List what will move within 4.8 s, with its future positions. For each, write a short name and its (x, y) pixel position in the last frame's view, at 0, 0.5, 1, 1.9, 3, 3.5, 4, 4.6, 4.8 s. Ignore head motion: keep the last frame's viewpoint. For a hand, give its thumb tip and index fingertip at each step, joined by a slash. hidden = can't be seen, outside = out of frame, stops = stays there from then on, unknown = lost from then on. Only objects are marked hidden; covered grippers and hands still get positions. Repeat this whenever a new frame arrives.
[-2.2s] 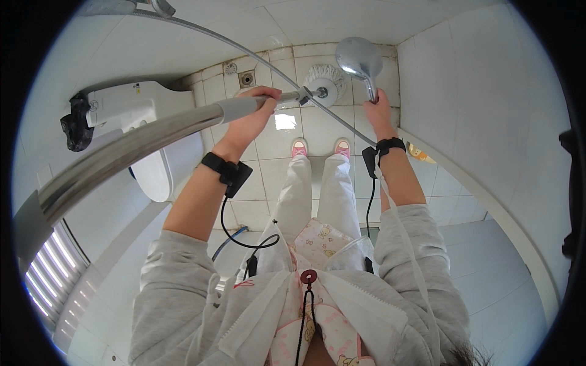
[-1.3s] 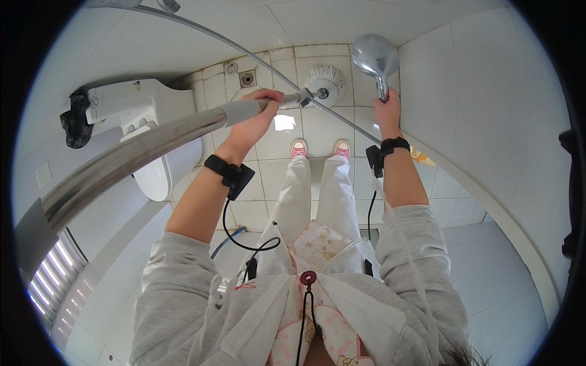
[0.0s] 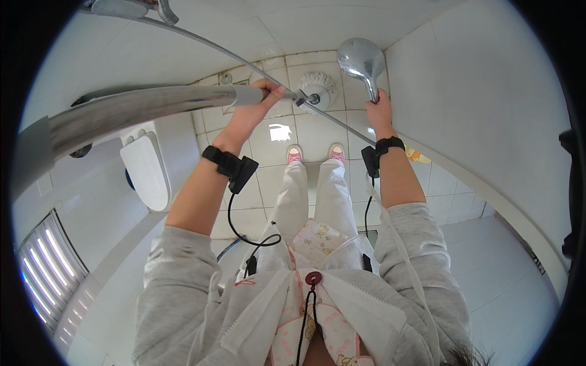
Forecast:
white string mop with steel pole: (289, 95) (293, 83) (291, 81) (300, 81) (287, 80) (286, 87) (284, 102) (279, 90) (276, 84)
chrome handheld shower head: (362, 61) (362, 61) (364, 61) (358, 62) (350, 67) (347, 65) (343, 65) stops
left hand: (285, 88)/(280, 95) (292, 64)/(281, 79) (292, 48)/(280, 66) (305, 69)/(298, 78) (282, 65)/(277, 75) (280, 77)/(275, 87) (277, 103)/(275, 109) (270, 79)/(268, 86) (263, 67)/(263, 74)
right hand: (369, 102)/(373, 92) (370, 103)/(374, 92) (371, 102)/(376, 92) (366, 104)/(371, 92) (361, 107)/(366, 95) stops

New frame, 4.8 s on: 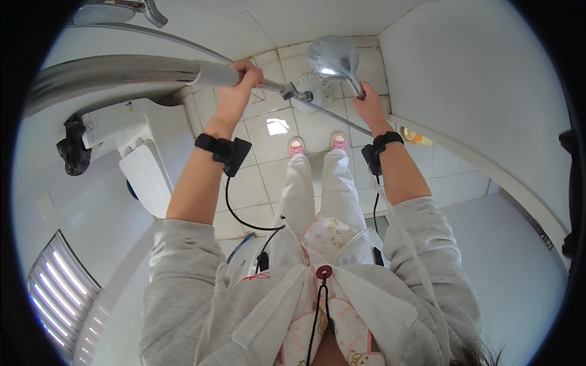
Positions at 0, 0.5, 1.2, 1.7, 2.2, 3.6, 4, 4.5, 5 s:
white string mop with steel pole: (274, 87) (273, 89) (271, 90) (267, 82) (263, 63) (285, 53) (281, 54) (270, 62) (281, 53)
chrome handheld shower head: (334, 60) (338, 61) (337, 63) (335, 62) (338, 61) (341, 59) (339, 61) (349, 63) (345, 63)
left hand: (259, 71)/(260, 78) (265, 79)/(264, 86) (261, 80)/(261, 88) (261, 64)/(259, 71) (251, 32)/(249, 41) (280, 30)/(278, 38) (273, 31)/(271, 38) (259, 38)/(254, 48) (275, 22)/(271, 33)
right hand: (355, 98)/(358, 86) (355, 101)/(359, 88) (356, 101)/(359, 88) (357, 100)/(360, 87) (360, 101)/(362, 86) (359, 100)/(362, 87) (361, 101)/(363, 88) (365, 105)/(369, 92) (362, 105)/(366, 92)

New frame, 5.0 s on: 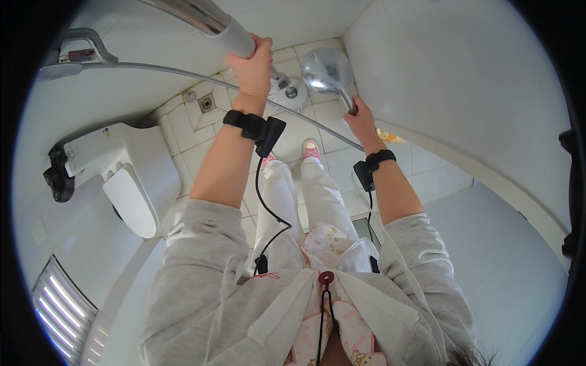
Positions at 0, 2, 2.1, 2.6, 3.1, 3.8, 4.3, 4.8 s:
white string mop with steel pole: (274, 73) (254, 110) (254, 110) (258, 114) (259, 119) stops
chrome handheld shower head: (329, 73) (316, 75) (315, 75) (298, 61) (287, 58) stops
left hand: (268, 40)/(264, 51) (242, 101)/(244, 108) (242, 100)/(245, 106) (247, 108)/(250, 113) (254, 113)/(254, 118) stops
right hand: (346, 114)/(350, 101) (337, 114)/(339, 101) (337, 114)/(339, 100) (320, 101)/(322, 86) (311, 95)/(312, 82) stops

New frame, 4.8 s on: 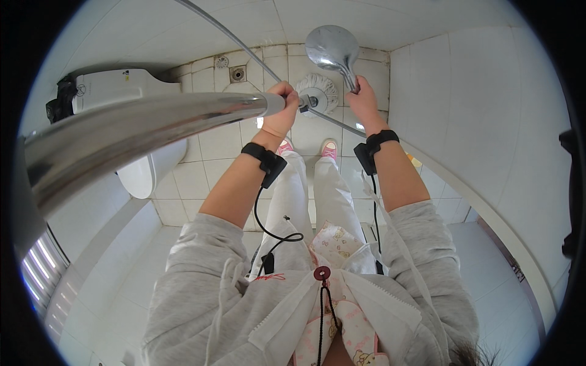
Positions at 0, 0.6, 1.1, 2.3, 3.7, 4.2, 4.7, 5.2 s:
white string mop with steel pole: (300, 101) (300, 102) (299, 79) (320, 48) (296, 89) (305, 88) (321, 71) (332, 70)
chrome handheld shower head: (333, 51) (332, 51) (341, 49) (362, 57) (355, 67) (357, 68) (364, 67) (374, 71)
left hand: (294, 94)/(293, 99) (293, 94)/(294, 100) (292, 48)/(288, 57) (320, 16)/(317, 21) (288, 68)/(284, 78) (301, 59)/(296, 66) (329, 36)/(320, 46) (343, 64)/(338, 71)
right hand: (347, 93)/(351, 82) (346, 93)/(350, 81) (354, 95)/(359, 81) (369, 102)/(375, 88) (368, 113)/(373, 99) (369, 115)/(374, 100) (374, 114)/(379, 101) (380, 118)/(387, 105)

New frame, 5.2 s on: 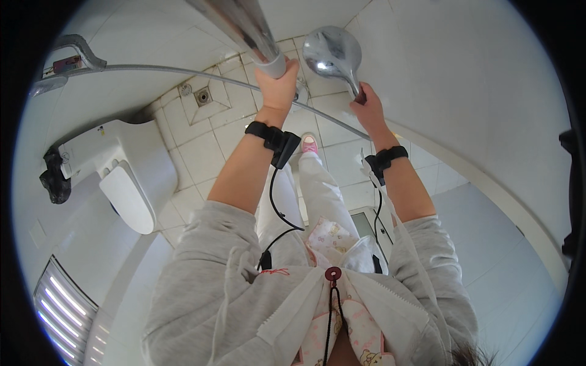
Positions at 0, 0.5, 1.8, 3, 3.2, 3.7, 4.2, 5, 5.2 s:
white string mop with steel pole: (280, 70) (266, 91) (239, 97) (249, 54) (251, 54) (254, 60) (255, 75) (287, 59) (279, 59)
chrome handheld shower head: (333, 56) (330, 58) (315, 63) (327, 58) (329, 57) (330, 56) (332, 61) (342, 62) (345, 63)
left hand: (291, 61)/(287, 69) (248, 72)/(250, 79) (221, 80)/(222, 86) (235, 15)/(234, 25) (237, 19)/(236, 29) (241, 30)/(242, 38) (247, 48)/(246, 57) (300, 53)/(296, 60) (291, 51)/(289, 60)
right hand: (352, 103)/(356, 88) (349, 104)/(353, 88) (340, 107)/(342, 91) (347, 105)/(350, 88) (349, 105)/(352, 88) (350, 104)/(353, 87) (352, 106)/(355, 91) (357, 112)/(361, 96) (359, 111)/(363, 96)

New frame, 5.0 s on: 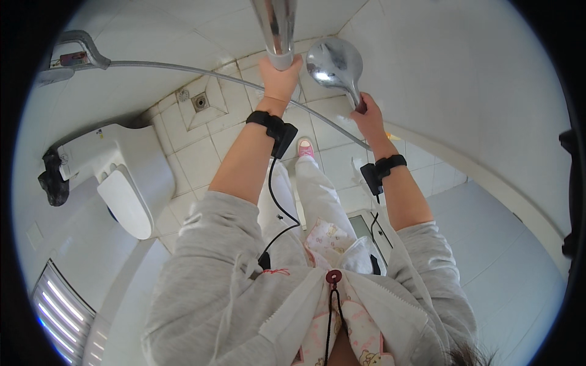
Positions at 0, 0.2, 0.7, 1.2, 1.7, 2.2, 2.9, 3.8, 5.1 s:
white string mop with steel pole: (282, 61) (274, 62) (262, 83) (259, 107) (257, 108) (248, 102) (232, 104) (225, 103) (258, 67)
chrome handheld shower head: (336, 65) (338, 65) (329, 68) (324, 69) (322, 72) (320, 71) (308, 75) (289, 65) (325, 57)
left hand: (295, 55)/(291, 61) (286, 54)/(284, 62) (258, 60)/(255, 68) (254, 85)/(250, 95) (248, 90)/(248, 98) (234, 71)/(235, 80) (217, 87)/(221, 94) (209, 84)/(210, 91) (247, 41)/(247, 49)
right hand: (352, 113)/(355, 97) (354, 112)/(357, 97) (348, 113)/(351, 97) (344, 114)/(346, 98) (342, 117)/(344, 101) (342, 116)/(344, 101) (335, 118)/(334, 101) (317, 108)/(317, 91) (343, 104)/(346, 87)

